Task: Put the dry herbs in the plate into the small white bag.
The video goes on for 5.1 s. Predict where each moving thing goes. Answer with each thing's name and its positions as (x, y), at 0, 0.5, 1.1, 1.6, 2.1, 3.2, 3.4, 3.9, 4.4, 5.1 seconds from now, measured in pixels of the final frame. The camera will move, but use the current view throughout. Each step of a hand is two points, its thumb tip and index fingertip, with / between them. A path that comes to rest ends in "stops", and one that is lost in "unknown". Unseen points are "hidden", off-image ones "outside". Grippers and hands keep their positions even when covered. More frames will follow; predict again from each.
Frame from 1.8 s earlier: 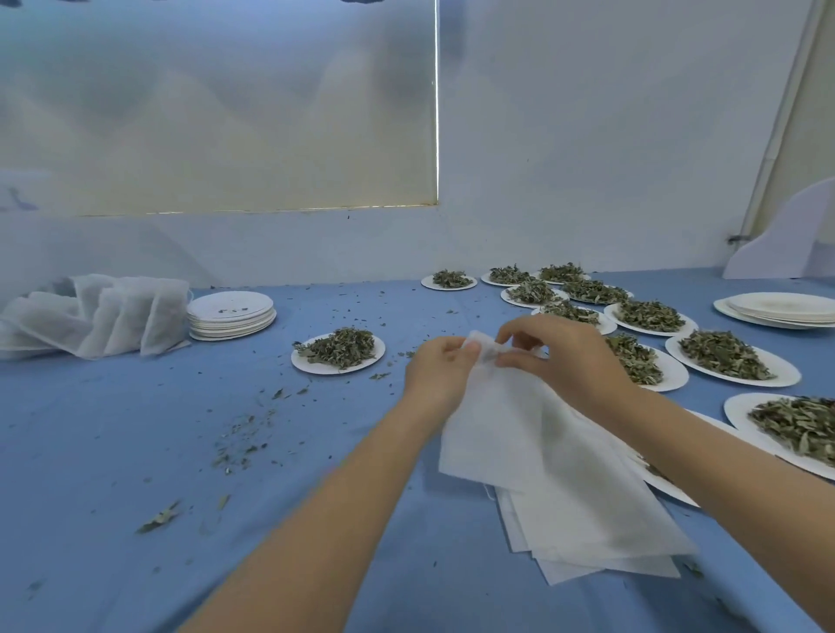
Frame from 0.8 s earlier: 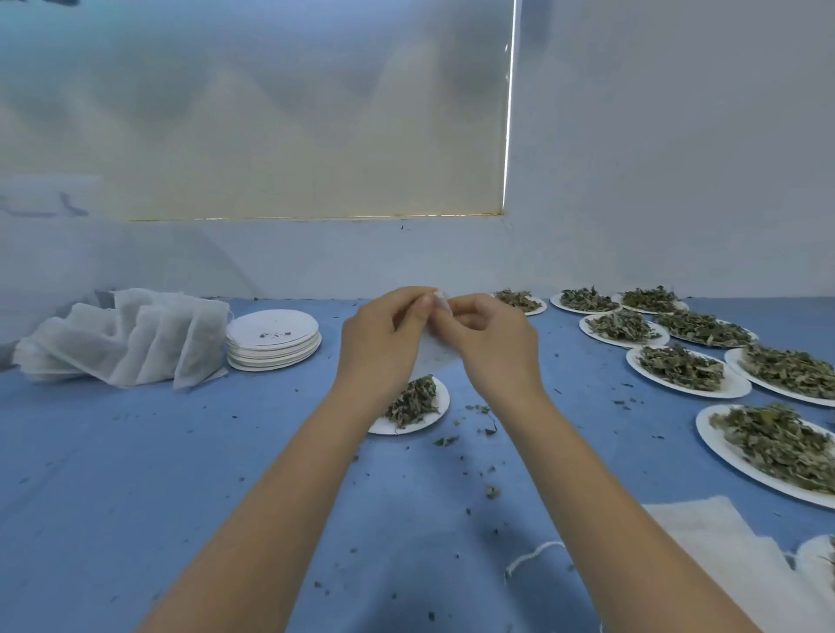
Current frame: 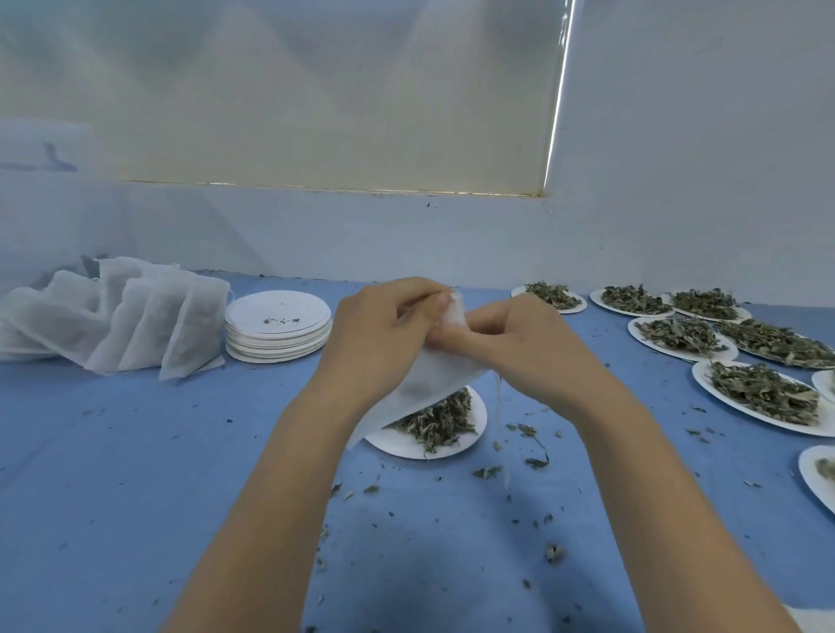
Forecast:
small white drawstring bag: (424, 376) (370, 347) (346, 381) (359, 374) (370, 379) (362, 384) (362, 384) (364, 384) (377, 388) (376, 381)
pile of dried herbs: (437, 418) (437, 418) (437, 418) (418, 407) (410, 410) (412, 414) (413, 414) (414, 402) (408, 424) (408, 421)
left hand: (442, 294)/(468, 293) (452, 370)/(461, 279) (339, 383)/(356, 342) (350, 387)/(362, 340) (373, 386)/(375, 339) (365, 405)/(358, 362) (362, 404)/(357, 361) (356, 404)/(355, 359) (373, 404)/(369, 369) (372, 398)/(373, 351)
right hand: (429, 319)/(455, 366) (466, 309)/(424, 318) (421, 384)/(429, 361) (425, 372)/(426, 363) (388, 374)/(378, 365) (409, 409)/(411, 383) (411, 402)/(413, 389) (420, 352)/(419, 349) (381, 365)/(384, 377) (371, 369)/(386, 352)

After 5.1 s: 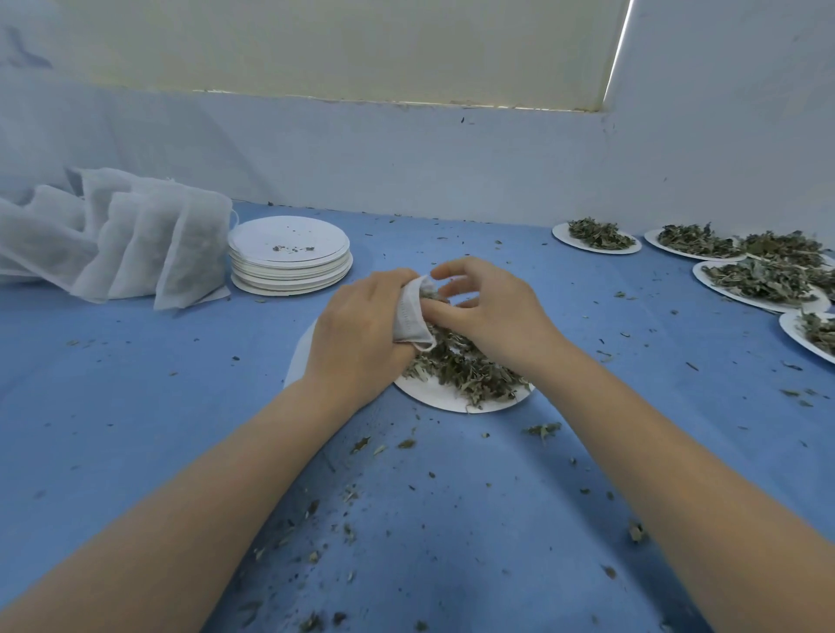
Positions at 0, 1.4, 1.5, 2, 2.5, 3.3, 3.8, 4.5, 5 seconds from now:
small white drawstring bag: (408, 318) (419, 325) (418, 318) (396, 297) (393, 300) (414, 314) (415, 309) (394, 300) (395, 303)
pile of dried herbs: (466, 365) (470, 376) (476, 373) (455, 352) (448, 349) (453, 347) (452, 353) (441, 346) (443, 351)
left hand: (403, 338)/(405, 282) (430, 334)/(428, 285) (437, 340)/(426, 270) (386, 320)/(377, 266) (376, 322)/(372, 271) (399, 335)/(396, 288) (425, 324)/(411, 268) (383, 321)/(376, 266) (376, 327)/(377, 277)
right hand: (405, 302)/(423, 282) (424, 327)/(433, 341) (424, 326)/(409, 328) (467, 390)/(496, 339) (459, 380)/(465, 349) (429, 303)/(417, 293) (427, 300)/(419, 306) (487, 326)/(462, 316) (461, 340)/(458, 331)

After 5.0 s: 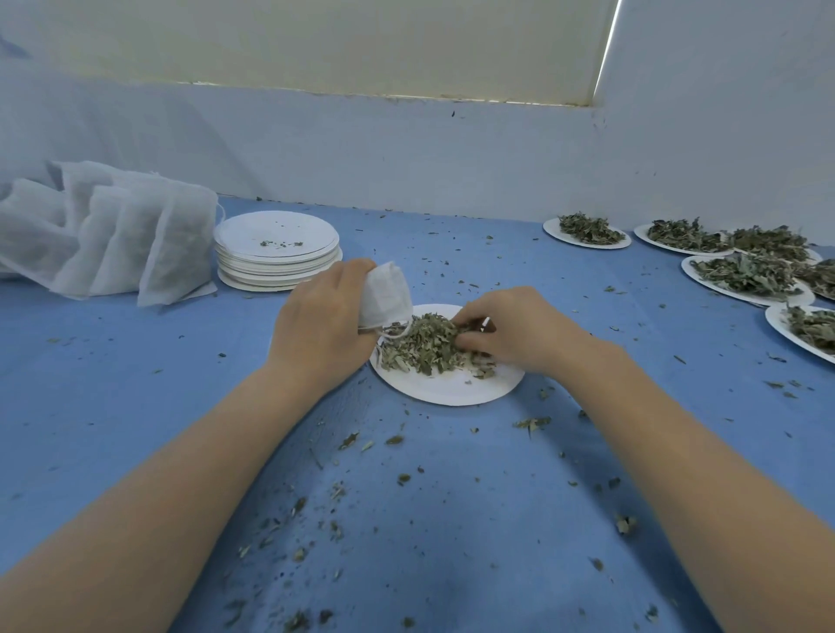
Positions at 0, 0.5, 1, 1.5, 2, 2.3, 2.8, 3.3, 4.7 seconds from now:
small white drawstring bag: (384, 298) (402, 305) (412, 306) (404, 304) (373, 291) (366, 293) (371, 302) (387, 308) (382, 283)
pile of dried herbs: (433, 346) (432, 345) (444, 352) (440, 350) (426, 343) (416, 341) (409, 343) (400, 350) (394, 347)
left hand: (364, 323)/(365, 271) (386, 334)/(383, 279) (428, 326)/(412, 261) (414, 324)/(402, 261) (380, 308)/(372, 248) (379, 307)/(354, 256) (382, 321)/(360, 269) (392, 326)/(380, 270) (401, 304)/(384, 284)
right hand: (451, 335)/(448, 326) (425, 285)/(419, 290) (419, 299)/(389, 295) (405, 293)/(392, 288) (449, 254)/(420, 256) (408, 358)/(427, 319) (436, 352)/(430, 336) (415, 291)/(402, 287) (393, 277)/(371, 299)

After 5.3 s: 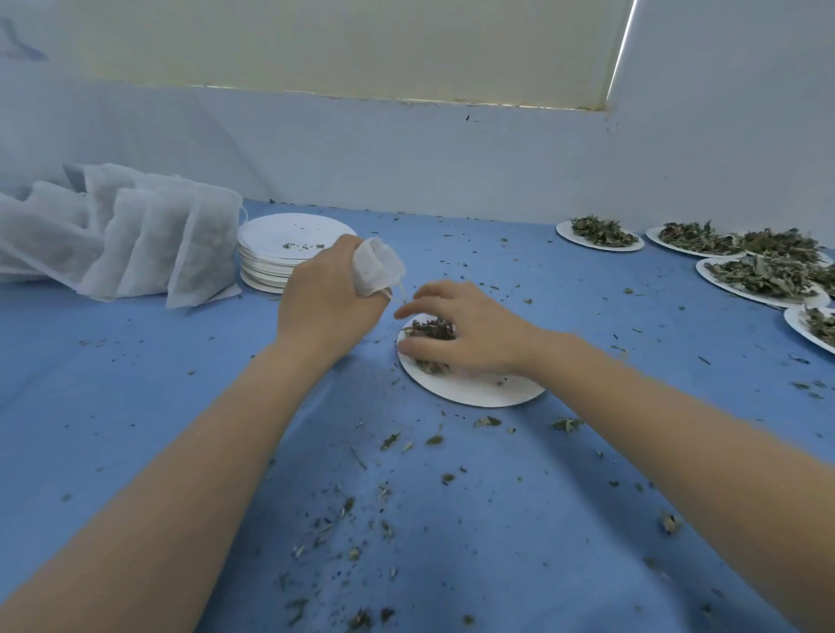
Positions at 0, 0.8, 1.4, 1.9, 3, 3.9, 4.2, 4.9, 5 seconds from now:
small white drawstring bag: (374, 268) (389, 289) (418, 309) (396, 284) (377, 269) (394, 291) (394, 292) (410, 312) (415, 316)
pile of dried herbs: (431, 339) (459, 353) (446, 286) (413, 269) (486, 365) (486, 365) (507, 378) hidden hidden
left hand: (382, 279)/(368, 253) (395, 303)/(382, 273) (438, 316)/(419, 279) (431, 292)/(405, 266) (395, 279)/(379, 258) (405, 301)/(391, 281) (404, 302)/(393, 284) (415, 333)/(411, 292) (424, 333)/(418, 291)
right hand: (400, 343)/(391, 320) (440, 365)/(427, 346) (410, 299)/(395, 294) (410, 282)/(382, 266) (431, 302)/(434, 304) (513, 326)/(462, 332) (523, 355)/(474, 366) (495, 357)/(482, 362) (470, 312)/(460, 312)

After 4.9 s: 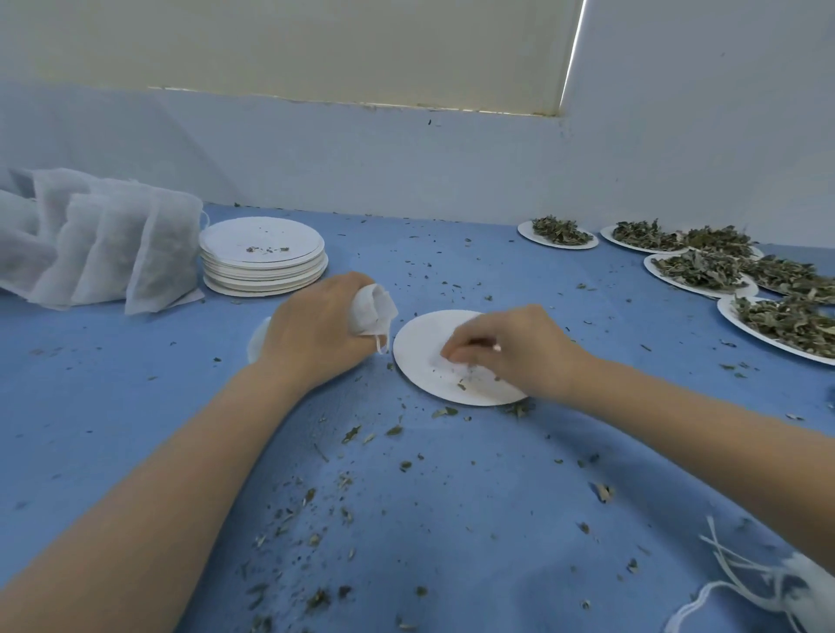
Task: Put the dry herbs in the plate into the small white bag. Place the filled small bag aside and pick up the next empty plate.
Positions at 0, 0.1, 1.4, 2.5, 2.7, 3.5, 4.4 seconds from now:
small white drawstring bag: (369, 311) (374, 314) (204, 244) (174, 239) (169, 258) stops
white paper plate: (462, 359) (462, 359) (314, 266) (263, 238) stops
white paper plate with dried herbs: hidden hidden hidden hidden hidden outside (787, 364)
left hand: (377, 331)/(373, 292) (386, 330)/(379, 291) (219, 254)/(177, 233) (200, 265)/(137, 253) (275, 287)/(224, 273) outside (732, 368)/(671, 332)
right hand: (452, 351)/(441, 356) (427, 309)/(417, 309) (278, 296)/(360, 227) (202, 260)/(279, 207) (261, 282)/(335, 221) outside (741, 344)/(826, 353)

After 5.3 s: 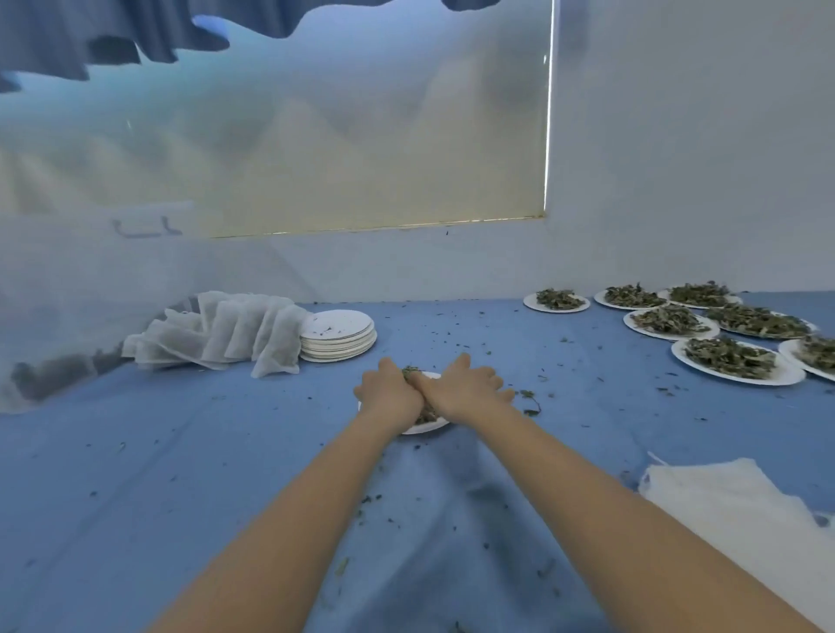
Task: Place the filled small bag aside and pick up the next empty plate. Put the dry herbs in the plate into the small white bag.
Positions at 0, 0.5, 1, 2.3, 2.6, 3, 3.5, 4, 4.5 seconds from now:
small white drawstring bag: (744, 529) (744, 529) (761, 580) (356, 335) (357, 336) (404, 348) (357, 357) (362, 376) (362, 395)
left hand: (408, 384)/(386, 360) (740, 511)/(692, 491) (675, 474)/(664, 468) (446, 366)/(431, 287) (415, 354)/(434, 315) (385, 404)/(401, 299) (405, 368)/(403, 319) (351, 395)/(374, 342) (357, 399)/(364, 360)
right hand: (412, 373)/(464, 362) (657, 441)/(673, 433) (671, 502)/(661, 463) (417, 314)/(399, 329) (414, 303)/(390, 327) (423, 278)/(399, 332) (406, 278)/(375, 337) (376, 307)/(353, 355) (391, 415)/(393, 385)

